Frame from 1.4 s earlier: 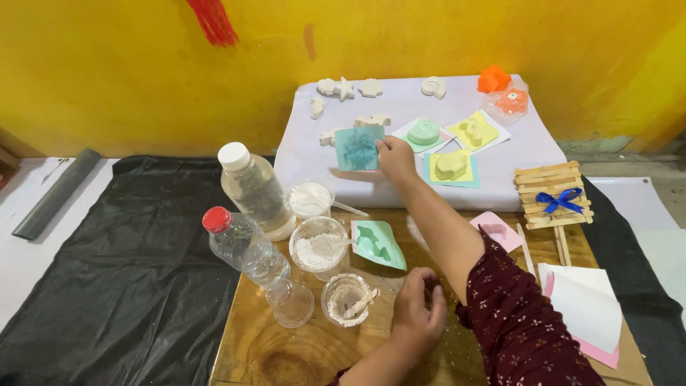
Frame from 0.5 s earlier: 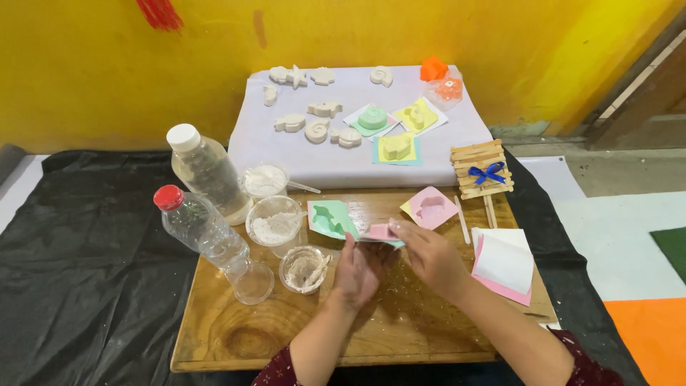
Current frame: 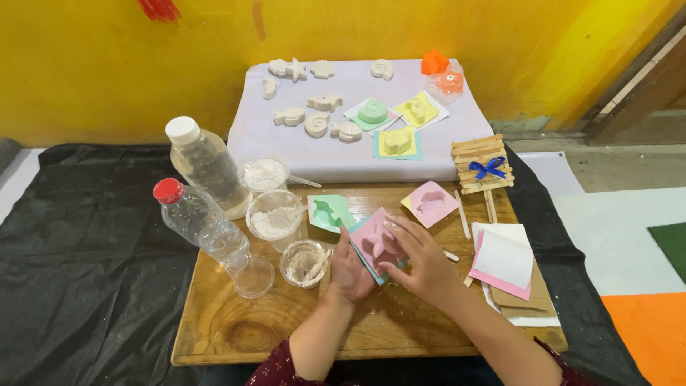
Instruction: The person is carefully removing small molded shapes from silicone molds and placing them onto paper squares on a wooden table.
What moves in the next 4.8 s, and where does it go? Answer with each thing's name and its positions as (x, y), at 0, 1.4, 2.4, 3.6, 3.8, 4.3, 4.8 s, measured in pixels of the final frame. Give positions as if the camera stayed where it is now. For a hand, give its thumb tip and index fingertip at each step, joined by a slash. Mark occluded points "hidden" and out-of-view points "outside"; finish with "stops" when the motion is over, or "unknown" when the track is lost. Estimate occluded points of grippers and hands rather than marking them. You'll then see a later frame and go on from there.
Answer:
blue paper square: (373, 268) (356, 138) (290, 142) (290, 140) (289, 122) (289, 140) (289, 158)
pink starfish silicone mold: (377, 242) (355, 160) (297, 157) (301, 158) (295, 158) (279, 159) (289, 151)
left hand: (342, 233)/(378, 220) (368, 235)/(379, 225) (358, 234)/(373, 227) stops
right hand: (381, 264)/(386, 228) (363, 137)/(351, 137) (322, 143)/(311, 141) (306, 137)/(309, 137) (305, 118)/(305, 119) (300, 160)/(290, 161) (350, 128)/(353, 133)

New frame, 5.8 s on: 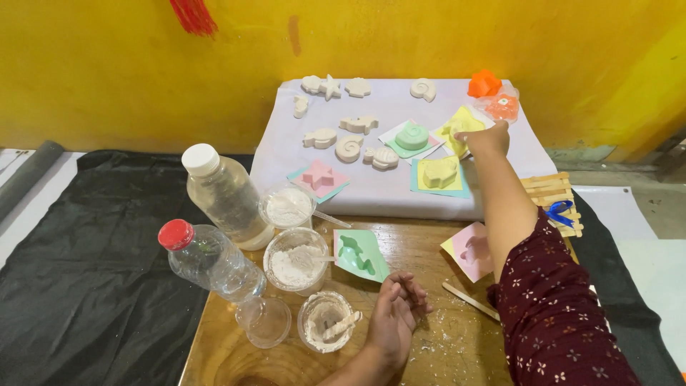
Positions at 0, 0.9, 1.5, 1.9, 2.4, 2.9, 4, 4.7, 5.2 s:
yellow seahorse silicone mold with plaster cast: (461, 130) hidden hidden (426, 293) (412, 286) (403, 273) (407, 280) (426, 298) (421, 305)
white paper square: (463, 150) (423, 275) (422, 290) (491, 268) (516, 251) (493, 185) (590, 339) (595, 345) (595, 345)
left hand: (397, 287)/(410, 279) (384, 280)/(418, 264) (378, 283)/(416, 267) (405, 294)/(420, 279) (401, 296)/(400, 283) (395, 283)/(394, 266) (390, 280)/(396, 273) (410, 285)/(414, 286) (398, 278)/(410, 284)
right hand: (456, 136)/(494, 125) (450, 281)/(441, 272) (431, 316)/(424, 296) (512, 283)/(514, 318) (549, 261)/(537, 259) (510, 199)/(512, 196) (577, 361)/(578, 357) (450, 287)/(432, 273) (445, 289)/(434, 287)

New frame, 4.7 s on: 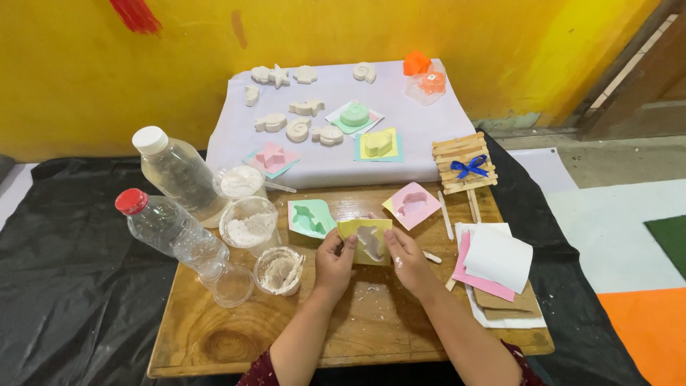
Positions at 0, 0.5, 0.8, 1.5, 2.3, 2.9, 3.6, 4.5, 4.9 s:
yellow seahorse silicone mold with plaster cast: (367, 241) (360, 244) (364, 245) (365, 249) (392, 224) (366, 223) (368, 225) (357, 219) (358, 220)
left hand: (355, 235)/(360, 236) (344, 229)/(356, 235) (345, 232)/(353, 235) (347, 228)/(355, 233) (342, 229)/(349, 233) (356, 233)/(356, 239) (352, 233)/(351, 241) (364, 238)/(357, 233) (356, 236)/(355, 231)
right hand: (388, 232)/(376, 225) (380, 231)/(372, 231) (384, 229)/(377, 231) (385, 227)/(381, 236) (419, 215)/(416, 223) (379, 236)/(380, 241) (385, 236)/(389, 241) (379, 236)/(378, 239) (387, 234)/(385, 237)

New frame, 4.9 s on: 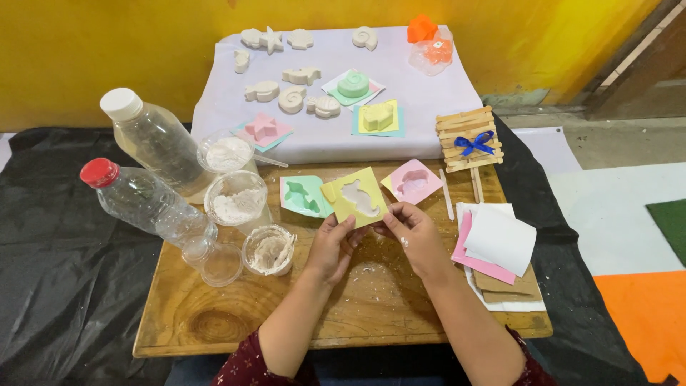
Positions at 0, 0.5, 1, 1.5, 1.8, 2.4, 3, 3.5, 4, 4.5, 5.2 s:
yellow seahorse silicone mold with plaster cast: (355, 198) (356, 200) (370, 208) (374, 206) (375, 206) (369, 211) (369, 226) (371, 227) (372, 233) (380, 238) (380, 238)
left hand: (352, 215)/(351, 209) (357, 220)/(353, 216) (369, 227)/(365, 226) (365, 222)/(358, 230) (364, 224)/(356, 230) (352, 213)/(352, 219) (349, 217)/(359, 231) (348, 217)/(361, 214) (353, 221)/(365, 223) (364, 223)/(374, 235) (361, 221)/(369, 213)
right hand: (385, 213)/(382, 216) (389, 212)/(387, 214) (389, 207)/(390, 209) (398, 204)/(401, 211) (400, 203)/(401, 211) (394, 210)/(397, 223) (387, 210)/(389, 233) (391, 204)/(382, 224) (390, 211)/(387, 222) (395, 207)/(398, 223) (394, 206)/(394, 219)

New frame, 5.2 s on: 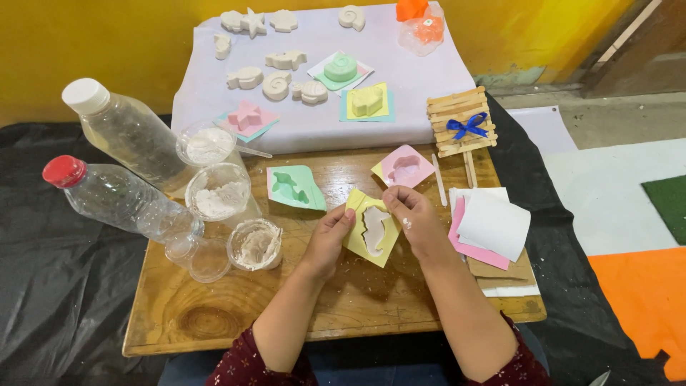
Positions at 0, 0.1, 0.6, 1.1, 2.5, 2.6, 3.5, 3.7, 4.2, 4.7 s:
yellow seahorse silicone mold with plaster cast: (371, 227) (369, 227) (364, 228) (361, 232) (361, 228) (361, 227) (364, 222) (360, 215) (351, 213) (345, 213)
left hand: (352, 210)/(360, 202) (352, 210)/(359, 201) (350, 209)/(360, 208) (353, 208)/(356, 216) (344, 205)/(346, 216) (345, 204)/(347, 214) (345, 204)/(348, 215) (351, 208)/(351, 208) (333, 202)/(336, 203) (331, 201)/(335, 207)
right hand: (384, 194)/(385, 208) (379, 196)/(381, 211) (376, 200)/(375, 216) (367, 210)/(370, 224) (372, 201)/(375, 206) (373, 201)/(375, 205) (377, 199)/(380, 214) (377, 196)/(380, 217) (368, 198)/(372, 221) (361, 203)/(363, 223)

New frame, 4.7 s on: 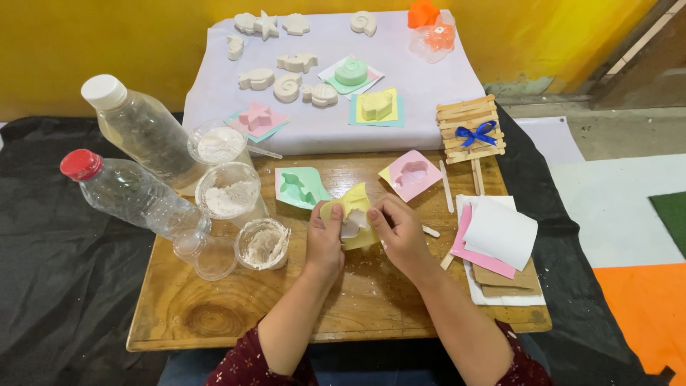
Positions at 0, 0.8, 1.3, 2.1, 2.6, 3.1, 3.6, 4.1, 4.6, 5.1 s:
yellow seahorse silicone mold with plaster cast: (353, 217) (363, 221) (366, 222) (369, 218) (380, 208) (367, 209) (355, 218) (328, 229) stops
left hand: (339, 204)/(342, 210) (344, 206)/(354, 213) (346, 207)/(355, 207) (348, 206)/(359, 204) (344, 207)/(357, 202) (341, 211)/(349, 208) (341, 208)/(352, 208) (316, 201)/(337, 193) (302, 204)/(327, 192) (301, 204)/(328, 192)
right hand: (370, 206)/(371, 227) (382, 201)/(382, 224) (386, 200)/(386, 214) (388, 198)/(389, 209) (407, 189)/(404, 215) (386, 206)/(384, 228) (354, 226)/(363, 238) (331, 255)/(335, 255) (334, 240)/(351, 251) (337, 234)/(352, 247)

